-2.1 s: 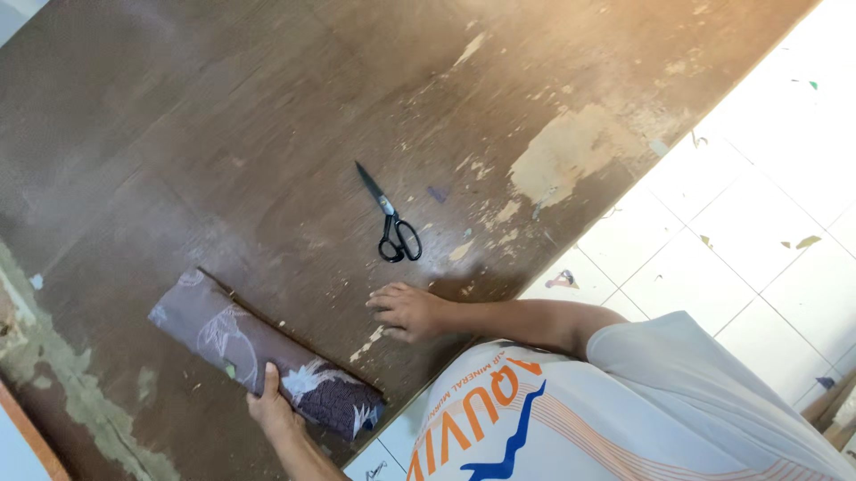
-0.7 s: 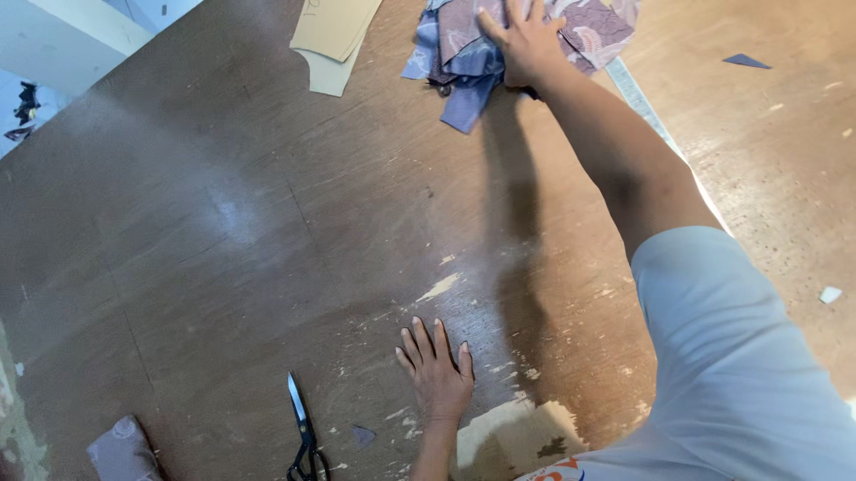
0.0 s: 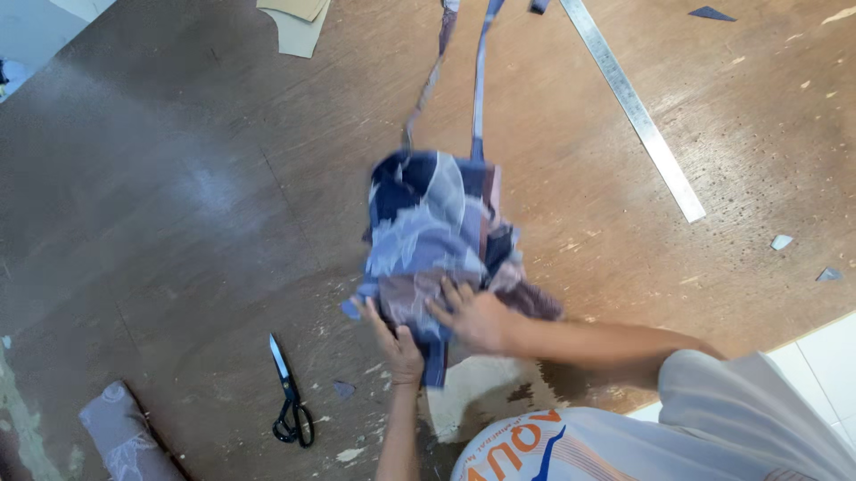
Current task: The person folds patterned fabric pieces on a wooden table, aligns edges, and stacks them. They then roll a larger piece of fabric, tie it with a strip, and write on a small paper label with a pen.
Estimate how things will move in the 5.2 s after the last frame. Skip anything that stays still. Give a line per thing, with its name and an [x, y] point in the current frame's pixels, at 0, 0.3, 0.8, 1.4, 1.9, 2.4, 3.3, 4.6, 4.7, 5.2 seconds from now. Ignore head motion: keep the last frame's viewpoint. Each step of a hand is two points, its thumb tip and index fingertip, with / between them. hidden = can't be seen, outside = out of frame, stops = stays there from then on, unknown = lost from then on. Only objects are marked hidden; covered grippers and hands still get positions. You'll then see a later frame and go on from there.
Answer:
rolled purple patterned fabric: [136, 445] [136, 445] [136, 445] [136, 445] [136, 445] [136, 445] [136, 445] outside outside outside
pile of patterned fabric scraps: [441, 254] [459, 326] [470, 323] [246, 380] stops
purple patterned fabric strip: [431, 73] [428, 104] [407, 95] [395, 310] [364, 394] [275, 461] outside outside outside outside
left hand: [407, 323]/[369, 296] [438, 322]/[401, 297] [432, 321]/[405, 299] [399, 310]/[387, 284] [265, 384]/[246, 380] outside outside outside outside outside
right hand: [462, 329]/[430, 294] [445, 247]/[442, 236] [428, 163]/[423, 156] [455, 403]/[438, 402] [518, 352]/[506, 342] [431, 359]/[428, 358] [225, 463]/[228, 454] outside outside outside

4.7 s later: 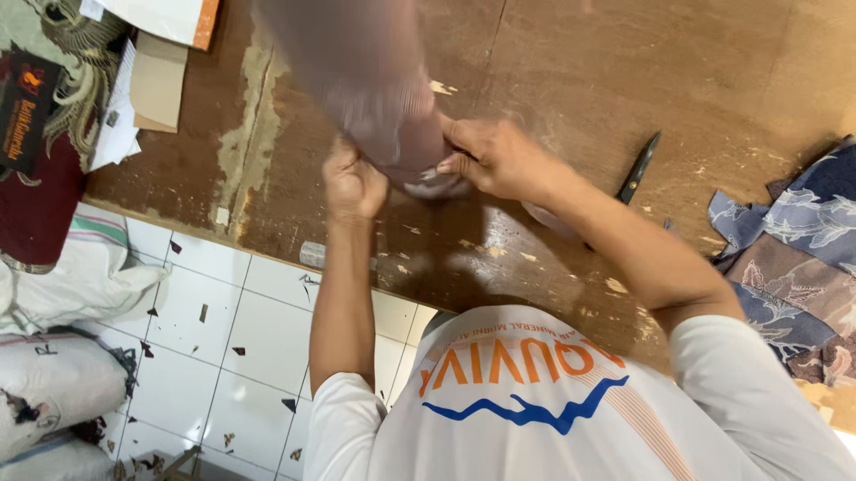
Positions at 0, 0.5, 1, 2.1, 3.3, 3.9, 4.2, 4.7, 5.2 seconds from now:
rolled purple patterned fabric: [374, 94] [442, 187] [446, 208] [422, 208] [455, 187] [466, 215] [458, 203] [456, 182] [455, 182]
purple patterned fabric strip: [428, 174] [400, 189] [468, 211] [407, 201] [455, 184] [466, 221] [455, 210] [468, 193] [471, 198]
left hand: [351, 127]/[367, 110] [376, 172]/[392, 179] [472, 200]/[477, 187] [435, 206]/[441, 202] [472, 209]/[473, 209] [479, 224]/[482, 218] [473, 214]/[473, 213] [467, 198]/[461, 194] [471, 197]/[463, 196]
right hand: [446, 168]/[427, 117] [478, 218]/[450, 179] [415, 191]/[409, 179] [456, 191]/[443, 182] [488, 222]/[493, 222] [478, 227]/[465, 212] [482, 219]/[485, 208] [503, 197]/[491, 185] [519, 261]/[506, 244]

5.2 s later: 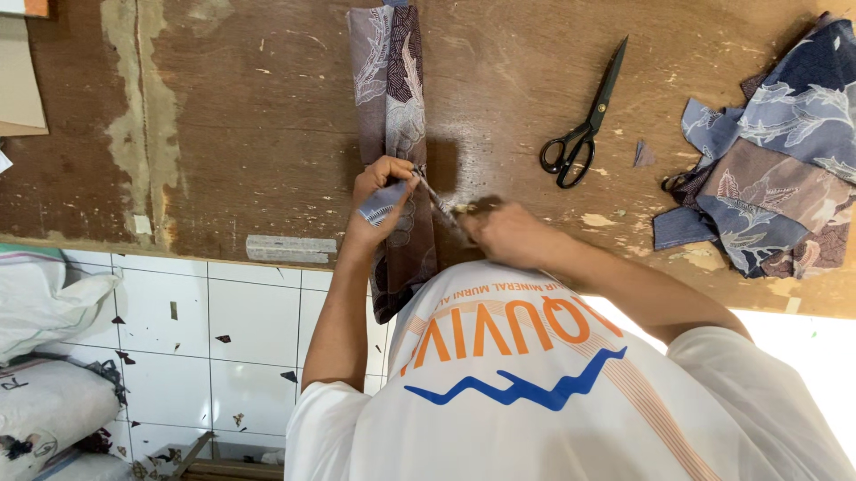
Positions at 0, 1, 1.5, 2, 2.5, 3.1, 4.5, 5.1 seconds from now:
rolled purple patterned fabric: [397, 160] [410, 157] [419, 164] [367, 120] [290, 114] stops
purple patterned fabric strip: [419, 176] [412, 166] [417, 165] [362, 132] [253, 147] stops
left hand: [418, 176]/[409, 177] [416, 179]/[412, 191] [360, 262]/[363, 251] [326, 320]/[329, 312] [230, 368]/[236, 360] [76, 381]/[81, 372] outside outside
right hand: [482, 235]/[466, 218] [445, 140]/[435, 142] [467, 166]/[458, 139] [381, 217]/[356, 191] [240, 187]/[241, 164] outside outside outside

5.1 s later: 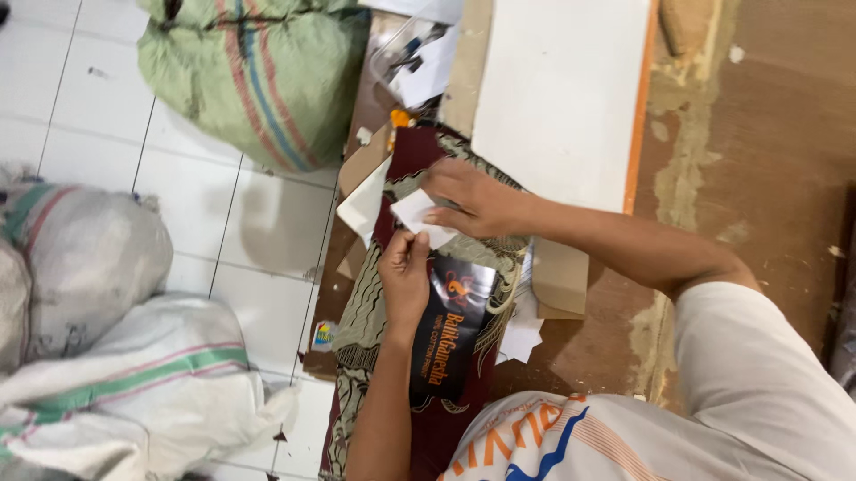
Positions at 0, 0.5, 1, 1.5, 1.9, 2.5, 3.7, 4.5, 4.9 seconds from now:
small white paper label: [424, 218] [439, 226] [446, 221] [449, 223] [451, 228] [420, 167] [421, 150] [425, 147] [428, 144]
large white board with orange edge: [555, 100] [555, 100] [563, 93] [629, 81] [627, 89] [586, 85] [592, 91] stops
stack of white paper slips: [425, 73] [425, 73] [425, 73] [425, 73] [425, 73] [425, 73] [413, 68] [425, 51] [440, 35]
left hand: [425, 233]/[431, 242] [439, 241]/[439, 246] [446, 239]/[442, 249] [448, 238]/[443, 247] [449, 245]/[446, 249] [420, 178]/[431, 189] [424, 166]/[435, 183] [428, 163]/[439, 178] [439, 160]/[445, 164]
right hand: [428, 215]/[424, 187] [472, 156]/[469, 111] [531, 204]/[544, 156] [651, 151]/[654, 135] [647, 171]/[651, 155] [513, 138]/[519, 104] [446, 52]/[431, 34] [462, 84]/[458, 70] [469, 69]/[452, 62]

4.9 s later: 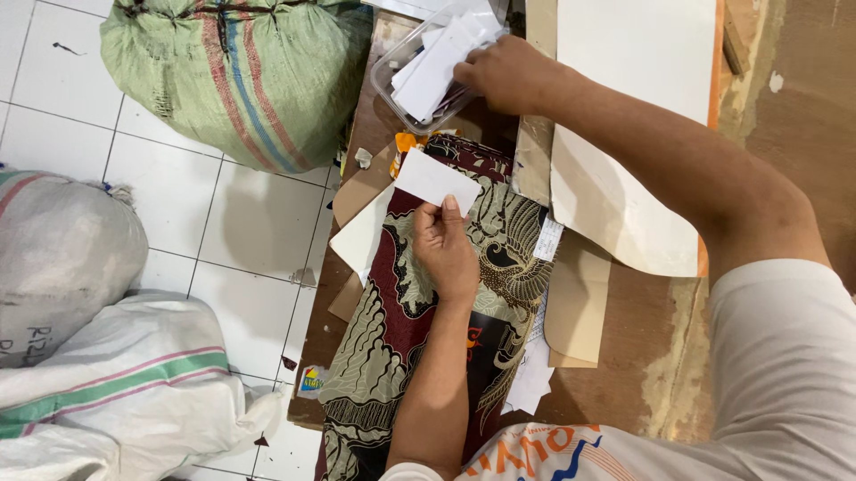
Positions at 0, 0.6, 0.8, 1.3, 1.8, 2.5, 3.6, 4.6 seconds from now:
small white paper label: [437, 183] [479, 175] [577, 218] [725, 349] [762, 354] [783, 332] [791, 324] [791, 323]
maroon ballpoint pen: [452, 96] [568, 138] [699, 241] [789, 444] [819, 460] [809, 390] [816, 396] [818, 395]
left hand: [449, 203]/[455, 206] [481, 194]/[483, 198] [570, 226]/[571, 219] [715, 355]/[709, 351] [741, 374]/[770, 340] [765, 360]/[783, 318] [783, 340]/[783, 312] [783, 343]/[784, 310]
right hand: [487, 87]/[469, 77] [599, 166]/[586, 137] [687, 265]/[700, 213] [774, 435]/[779, 429] [810, 435]/[815, 435] [796, 371]/[801, 368] [804, 368]/[817, 365] [804, 368]/[813, 366]

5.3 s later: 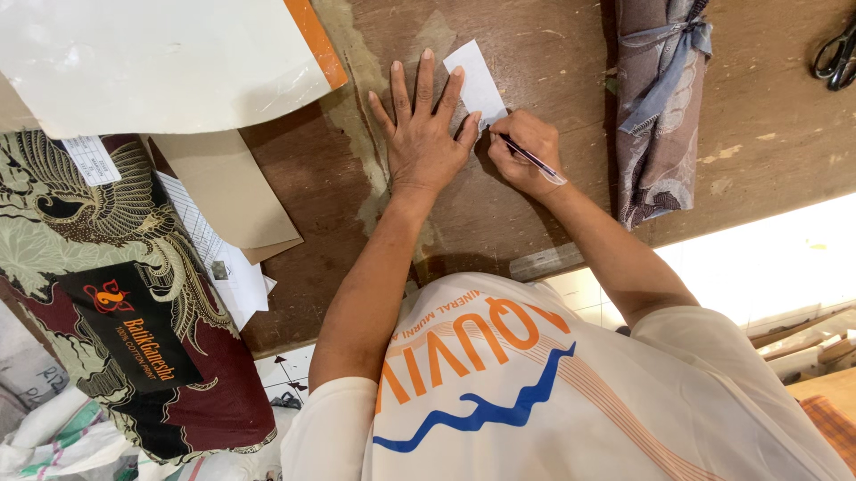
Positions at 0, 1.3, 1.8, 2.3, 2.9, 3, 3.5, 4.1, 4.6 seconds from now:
right hand: [496, 134]/[495, 129] [502, 132]/[502, 127] [504, 128]/[504, 124] [504, 129]/[504, 123] [505, 130]/[504, 125] [505, 130]/[504, 125] [508, 129]/[508, 124] stops

